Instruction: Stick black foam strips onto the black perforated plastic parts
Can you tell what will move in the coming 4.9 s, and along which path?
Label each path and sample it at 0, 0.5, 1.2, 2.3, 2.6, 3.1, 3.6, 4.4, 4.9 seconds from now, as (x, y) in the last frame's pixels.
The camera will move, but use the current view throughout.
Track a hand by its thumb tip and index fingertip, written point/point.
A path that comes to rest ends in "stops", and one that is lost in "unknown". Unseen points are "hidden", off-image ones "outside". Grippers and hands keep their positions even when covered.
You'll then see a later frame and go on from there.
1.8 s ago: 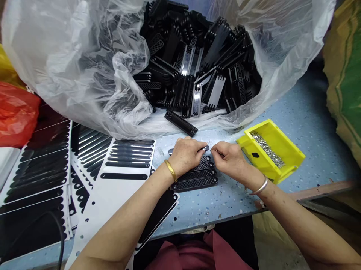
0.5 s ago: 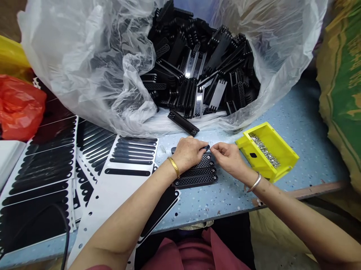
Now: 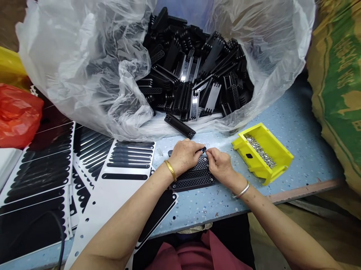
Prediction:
right hand: (208, 153)/(205, 156) (210, 152)/(207, 158) (211, 152)/(207, 159) (207, 151)/(206, 153) (204, 149)/(207, 151) (205, 147)/(207, 151) (203, 149)/(208, 151) (203, 149)/(207, 152) (204, 147)/(209, 152)

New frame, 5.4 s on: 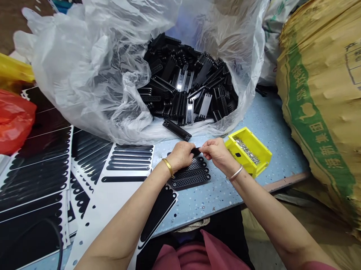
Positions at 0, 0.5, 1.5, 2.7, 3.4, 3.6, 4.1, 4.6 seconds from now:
left hand: (192, 154)/(195, 154) (190, 155)/(195, 153) (191, 154)/(196, 152) (191, 155)/(196, 152) (191, 155)/(202, 150) stops

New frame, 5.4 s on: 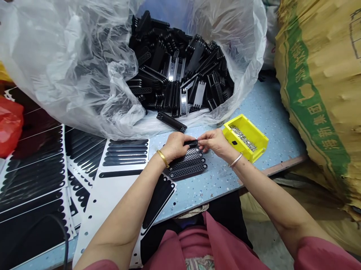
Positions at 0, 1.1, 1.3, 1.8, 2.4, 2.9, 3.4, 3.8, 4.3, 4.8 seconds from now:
white backing sheet with black strips: (116, 190) (116, 190) (116, 190) (116, 190) (116, 190) (116, 190) (113, 210) (118, 205) (134, 219) (143, 226)
black foam strip: (121, 173) (121, 173) (121, 173) (121, 173) (121, 173) (121, 173) (121, 173) (122, 177) (132, 190) (138, 208)
long black plastic part: (190, 143) (191, 145) (191, 146) (188, 144) (184, 145) (179, 147) stops
left hand: (187, 146)/(197, 141) (187, 146)/(198, 141) (187, 146)/(197, 142) (186, 145)/(191, 129) (184, 133)/(187, 128) (159, 144)/(153, 138) (71, 200)/(69, 190) (102, 208)/(86, 194) (135, 256)/(110, 237) outside
right hand: (198, 143)/(198, 141) (195, 141)/(199, 140) (195, 143)/(198, 140) (187, 141)/(195, 143) (193, 141)/(195, 144) (192, 141)/(195, 144) (200, 151)/(200, 157) (167, 217)/(163, 215) (159, 210)/(152, 201) (149, 218)/(151, 200)

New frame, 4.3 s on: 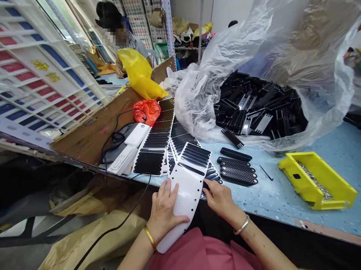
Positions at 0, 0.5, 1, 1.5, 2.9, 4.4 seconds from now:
white backing sheet with black strips: (186, 187) (195, 191) (203, 196) (202, 204) (219, 199) (181, 144)
black foam strip: (191, 169) (194, 179) (200, 185) (199, 194) (211, 182) (249, 166)
left hand: (183, 208)/(177, 184) (191, 224)/(194, 211) (173, 187)/(167, 175) (187, 188)/(187, 188) (211, 186)/(207, 198) (234, 162)/(232, 177)
right hand: (207, 189)/(202, 181) (205, 184)/(205, 178) (211, 190)/(212, 177) (215, 199)/(213, 187) (217, 185)/(214, 195) (281, 166)/(278, 175)

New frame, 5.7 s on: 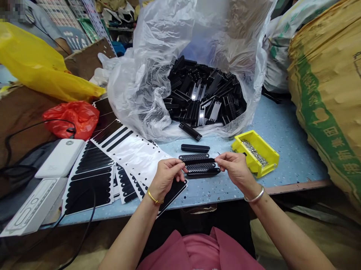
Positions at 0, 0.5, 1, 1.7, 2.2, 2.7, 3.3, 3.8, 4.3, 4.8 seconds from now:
black foam strip: (200, 161) (202, 153) (197, 153) stops
left hand: (186, 162)/(185, 165) (181, 160)/(185, 156) (182, 158)/(185, 153) (182, 159)/(185, 154) (180, 156)/(185, 154) (183, 152)/(184, 155) stops
right hand: (214, 159)/(217, 161) (218, 151)/(224, 153) (210, 149)/(215, 151) (207, 149)/(212, 150) (207, 149)/(212, 150) (207, 149)/(212, 151) (207, 149)/(211, 151) (207, 149)/(209, 151) stops

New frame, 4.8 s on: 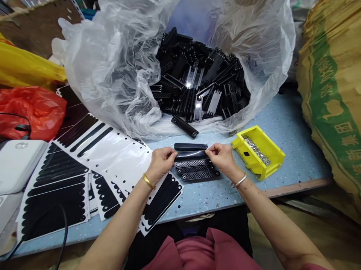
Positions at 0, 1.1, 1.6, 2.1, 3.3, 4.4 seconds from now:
black foam strip: (191, 154) (192, 153) (190, 154) (192, 155) (199, 153) (191, 154)
left hand: (177, 153)/(178, 156) (178, 153)/(178, 156) (177, 153)/(178, 156) (176, 154)/(179, 156) (201, 150)/(192, 129) (168, 154)/(169, 158)
right hand: (207, 151)/(208, 154) (212, 146)/(214, 151) (202, 152)/(206, 156) (207, 155)/(205, 154) (206, 152)/(204, 154) (211, 149)/(211, 158)

